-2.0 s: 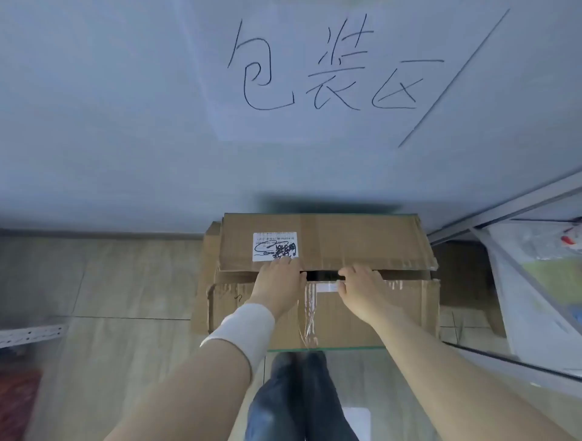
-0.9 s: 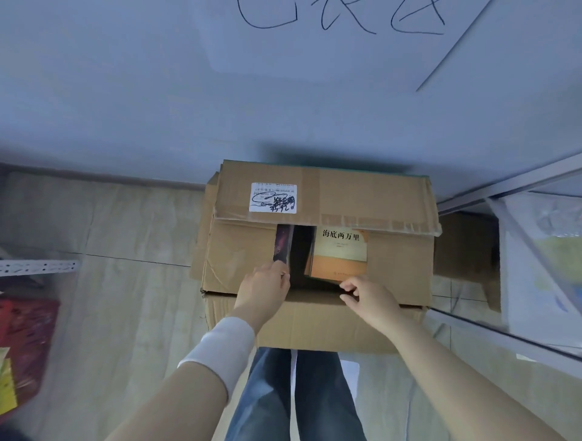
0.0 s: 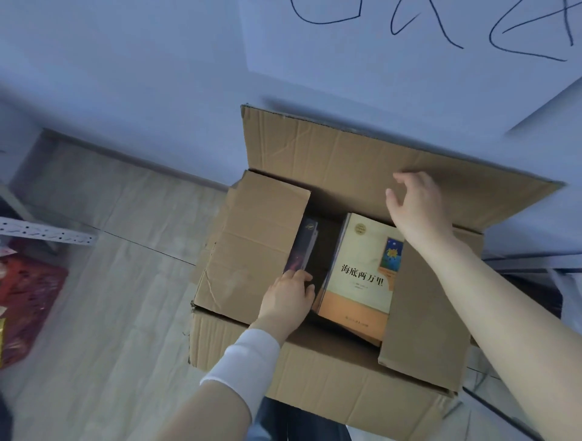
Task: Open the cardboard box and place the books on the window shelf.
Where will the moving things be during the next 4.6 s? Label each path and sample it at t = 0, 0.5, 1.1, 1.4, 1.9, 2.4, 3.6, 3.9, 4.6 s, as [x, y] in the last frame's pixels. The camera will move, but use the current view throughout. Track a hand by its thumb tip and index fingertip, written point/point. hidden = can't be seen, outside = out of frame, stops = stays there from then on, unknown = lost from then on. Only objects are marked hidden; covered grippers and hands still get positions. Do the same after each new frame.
cardboard box: [338, 277] [337, 280] [340, 282] [347, 278] [364, 279] [353, 273] [353, 273] [353, 273] hidden
cream and orange book stack with blue picture (海底两万里): [362, 277] [362, 277] [362, 277] [362, 277] [362, 277] [369, 279] [366, 402] outside hidden
left hand: [311, 282]/[310, 273] [228, 249]/[229, 235] [266, 250]/[268, 238] [325, 269]/[321, 257] [354, 282]/[347, 270] [355, 231]/[337, 226] [313, 335]/[308, 309] outside unknown
right hand: [390, 188]/[395, 172] [378, 234]/[381, 219] [362, 299]/[369, 290] [428, 303]/[436, 285] [490, 326]/[488, 316] [389, 301]/[396, 301] outside/[406, 437] outside unknown

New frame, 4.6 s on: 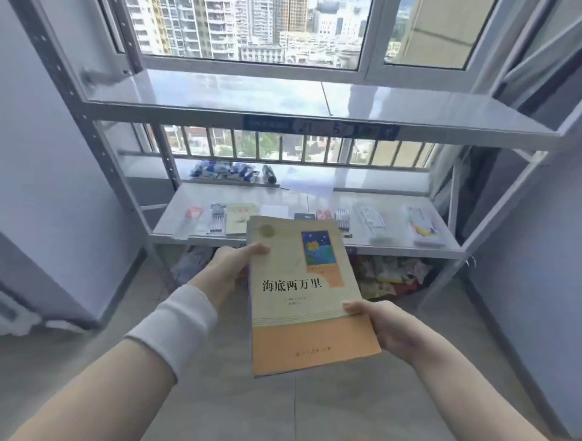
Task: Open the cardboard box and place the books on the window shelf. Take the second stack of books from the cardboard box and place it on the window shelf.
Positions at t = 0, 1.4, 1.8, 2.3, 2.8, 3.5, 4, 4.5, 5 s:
cream and orange book stack with blue picture (海底两万里): [305, 291] [149, 51] [151, 42] [153, 81] [151, 84] [145, 83] stops
left hand: [271, 250]/[264, 258] [112, 34]/[111, 22] [128, 23]/[131, 26] [144, 67]/[141, 71] [142, 69]/[136, 75] [245, 83]/[251, 79] [484, 246]/[495, 237] outside outside
right hand: [338, 306]/[334, 316] [163, 84]/[178, 76] [163, 63]/[171, 69] [164, 81]/[170, 86] [158, 79]/[170, 90] [270, 101]/[291, 100] [555, 309]/outside outside outside

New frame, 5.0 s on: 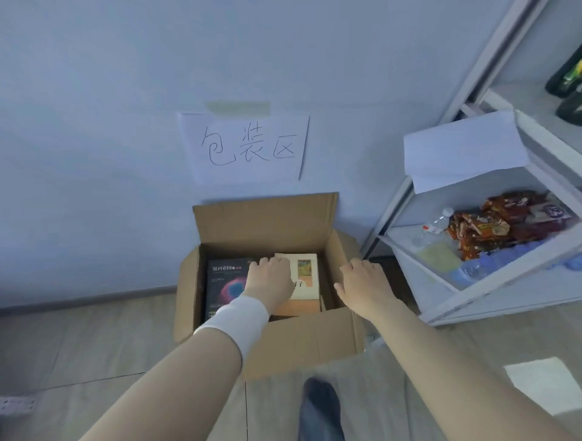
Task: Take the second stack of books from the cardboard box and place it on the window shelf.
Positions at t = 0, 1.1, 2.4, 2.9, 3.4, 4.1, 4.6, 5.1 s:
cream and orange book stack with green-yellow picture (骆驼祥子): [298, 285] [297, 285] [286, 337] outside hidden hidden hidden hidden
left hand: [286, 276]/[281, 264] [283, 301]/[272, 303] [269, 378]/[262, 372] unknown
right hand: [335, 278]/[342, 266] [308, 272]/[311, 276] [294, 302]/[294, 304] outside unknown

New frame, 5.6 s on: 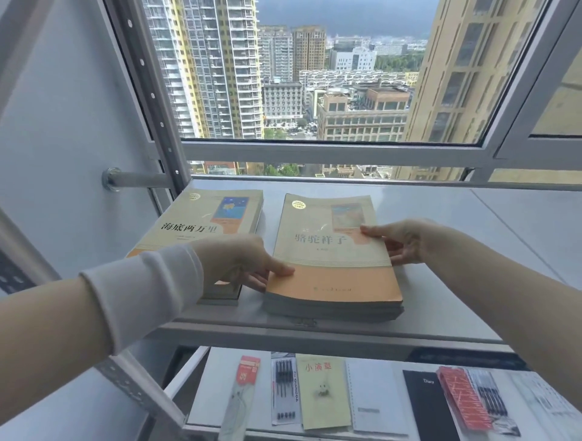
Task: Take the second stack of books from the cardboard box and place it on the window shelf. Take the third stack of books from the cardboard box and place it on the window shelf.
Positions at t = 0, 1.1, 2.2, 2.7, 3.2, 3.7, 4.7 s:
left hand: [294, 271]/[280, 277] outside unknown
right hand: [357, 236]/[368, 243] outside unknown

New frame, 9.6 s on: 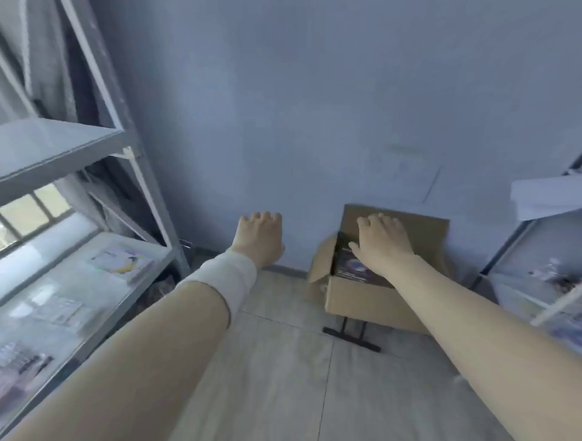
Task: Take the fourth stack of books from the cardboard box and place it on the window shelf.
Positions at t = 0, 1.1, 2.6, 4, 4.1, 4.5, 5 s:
black book stack with nebula cover (银河帝国): [355, 266] [355, 266] [358, 270] [290, 248] [250, 248] outside outside
left hand: [276, 238]/[274, 217] [359, 248]/[354, 247] [353, 258]/[341, 259] [261, 244]/[257, 251] [212, 250]/[213, 255] outside outside
right hand: [350, 240]/[363, 222] [394, 248]/[399, 248] [369, 277]/[366, 277] [317, 242]/[308, 256] [278, 243]/[270, 260] outside outside

